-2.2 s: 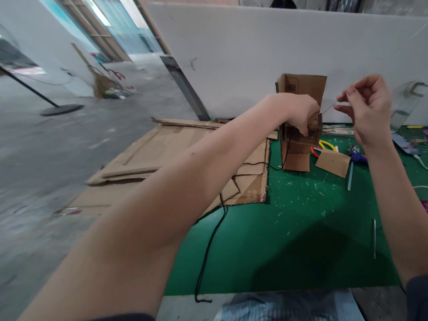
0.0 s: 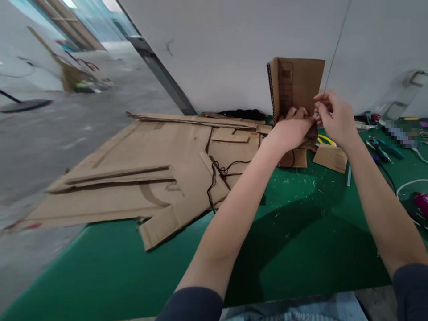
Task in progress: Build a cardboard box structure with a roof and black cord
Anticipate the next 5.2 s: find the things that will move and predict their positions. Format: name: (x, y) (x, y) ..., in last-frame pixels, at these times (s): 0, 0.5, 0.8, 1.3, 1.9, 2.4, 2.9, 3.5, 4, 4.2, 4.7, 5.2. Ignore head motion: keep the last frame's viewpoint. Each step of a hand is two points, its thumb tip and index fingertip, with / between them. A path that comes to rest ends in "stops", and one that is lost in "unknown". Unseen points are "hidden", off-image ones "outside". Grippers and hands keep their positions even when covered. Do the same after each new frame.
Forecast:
tall folded cardboard frame: (294, 93) (294, 93) (294, 93) (294, 93) (294, 93) (294, 93) (294, 93) (294, 93) (294, 93) (294, 93) (296, 99) (298, 101)
thin wooden skewer: (336, 49) (339, 64) (336, 65) (333, 69) (336, 74) (325, 90) (319, 85) stops
left hand: (304, 137)/(317, 119) (303, 130)/(313, 123) (302, 131)/(313, 125) (303, 131)/(312, 126) (302, 132)/(311, 123) (301, 127)/(310, 117) (301, 127)/(310, 118) (302, 124)/(315, 120) (310, 109)/(306, 82) (294, 124)/(259, 83) (285, 135)/(281, 113) (282, 135)/(281, 113)
right hand: (316, 103)/(311, 101) (316, 105)/(313, 105) (314, 105)/(311, 106) (317, 107)/(314, 107) (315, 106)/(314, 106) (309, 113)/(307, 113) (313, 134)/(305, 115) (314, 135)/(309, 119) (312, 133)/(309, 120) (311, 133)/(309, 120) (310, 129)/(308, 118) (310, 134)/(307, 120)

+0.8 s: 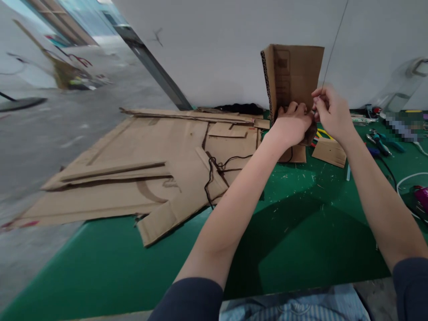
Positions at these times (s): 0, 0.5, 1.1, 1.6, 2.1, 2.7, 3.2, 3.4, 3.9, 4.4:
small cardboard box: (304, 130) (303, 131) (304, 130) (304, 127) (303, 126) (303, 126) (304, 127) (297, 122) stops
thin wooden skewer: (334, 46) (331, 52) (335, 58) (323, 77) (317, 71) stops
left hand: (301, 124)/(312, 118) (301, 124)/(311, 119) (300, 125)/(310, 116) (299, 120)/(308, 110) (299, 121)/(309, 111) (300, 117)/(313, 113) (308, 100)/(303, 69) (292, 116)/(253, 72) (283, 128)/(278, 106) (279, 129)/(278, 106)
right hand: (312, 96)/(309, 98) (315, 98)/(312, 99) (314, 98)/(313, 97) (308, 105)/(306, 105) (312, 128)/(304, 107) (312, 129)/(308, 112) (311, 126)/(308, 113) (309, 126)/(307, 112) (309, 123)/(306, 110) (309, 127)/(306, 113)

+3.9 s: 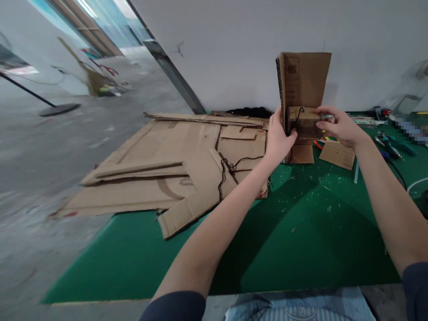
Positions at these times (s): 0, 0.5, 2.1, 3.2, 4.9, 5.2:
thin wooden skewer: (320, 85) (320, 85) (312, 94) hidden (316, 97) (315, 96)
right hand: (317, 125)/(314, 113) (317, 130)/(313, 116) (309, 146)/(311, 147) unknown

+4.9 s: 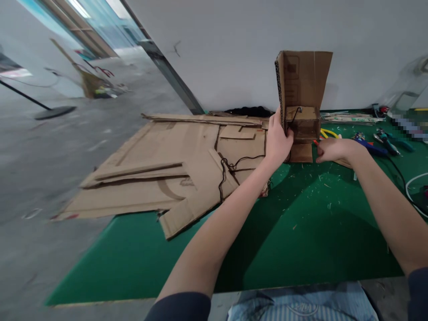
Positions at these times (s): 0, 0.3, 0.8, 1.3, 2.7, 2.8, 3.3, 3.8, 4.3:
tall folded cardboard frame: (302, 95) (302, 95) (301, 93) (298, 93) (295, 101) (296, 102) (300, 94) stops
thin wooden skewer: (314, 95) (313, 68) stops
thin wooden skewer: hidden hidden hidden (385, 238) (297, 25) (296, 29) (288, 58) (294, 60) (290, 62)
thin metal rod: hidden hidden hidden hidden (344, 201) (341, 196) (336, 181) stops
right hand: (318, 165)/(322, 162) (311, 172)/(305, 172) (305, 167)/(301, 172) (337, 161)/(336, 164) (298, 70)/(291, 70) (298, 71)/(289, 69) (295, 90)/(287, 86) (296, 94)/(289, 90) (292, 95)/(288, 92)

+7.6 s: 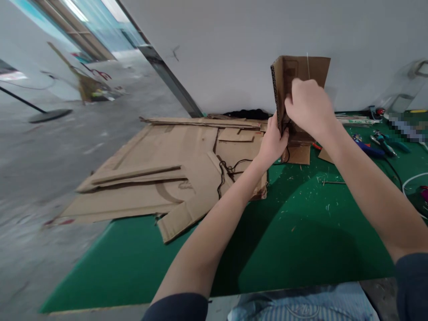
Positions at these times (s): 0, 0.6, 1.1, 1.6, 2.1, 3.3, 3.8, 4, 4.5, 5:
tall folded cardboard frame: (294, 96) (301, 96) (301, 96) (302, 96) (302, 96) (300, 98) (301, 97) (301, 98) (302, 94) (301, 106)
small cardboard box: (300, 133) (300, 133) (300, 133) (300, 133) (300, 133) (300, 133) (302, 127) (302, 128) (304, 120) (306, 92)
left hand: (288, 128)/(285, 110) (289, 128)/(284, 111) (288, 130)/(284, 110) (288, 130)/(285, 110) (287, 131)/(285, 111) (287, 130)/(285, 111) (288, 131)/(286, 112) (292, 131)/(286, 111) (297, 130)/(287, 111) (296, 129)/(286, 111)
right hand: (287, 97)/(288, 102) (296, 160)/(294, 156) (290, 149)/(288, 145) (290, 150)/(287, 149) (291, 151)/(288, 149) (308, 150)/(312, 147) (313, 132)/(314, 117) (316, 128)/(316, 122) (318, 119)/(316, 112) (324, 89)/(323, 86)

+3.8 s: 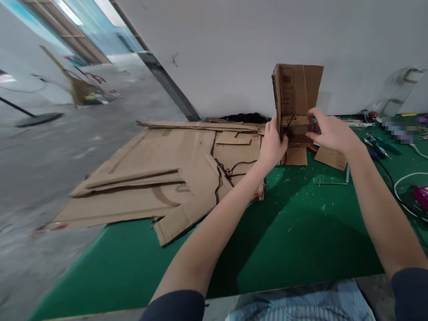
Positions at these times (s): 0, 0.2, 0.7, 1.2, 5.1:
tall folded cardboard frame: (296, 103) (296, 103) (297, 100) (296, 111) (293, 112)
small cardboard box: (297, 131) (297, 132) (298, 124) (300, 100) (246, 171)
left hand: (284, 134)/(282, 116) (288, 135)/(282, 116) (292, 134)/(283, 116) (292, 133)/(282, 116) (245, 182)/(250, 145)
right hand: (308, 135)/(309, 121) (310, 132)/(310, 126) (312, 123)/(311, 117) (317, 96)/(316, 93) (304, 151)/(304, 145)

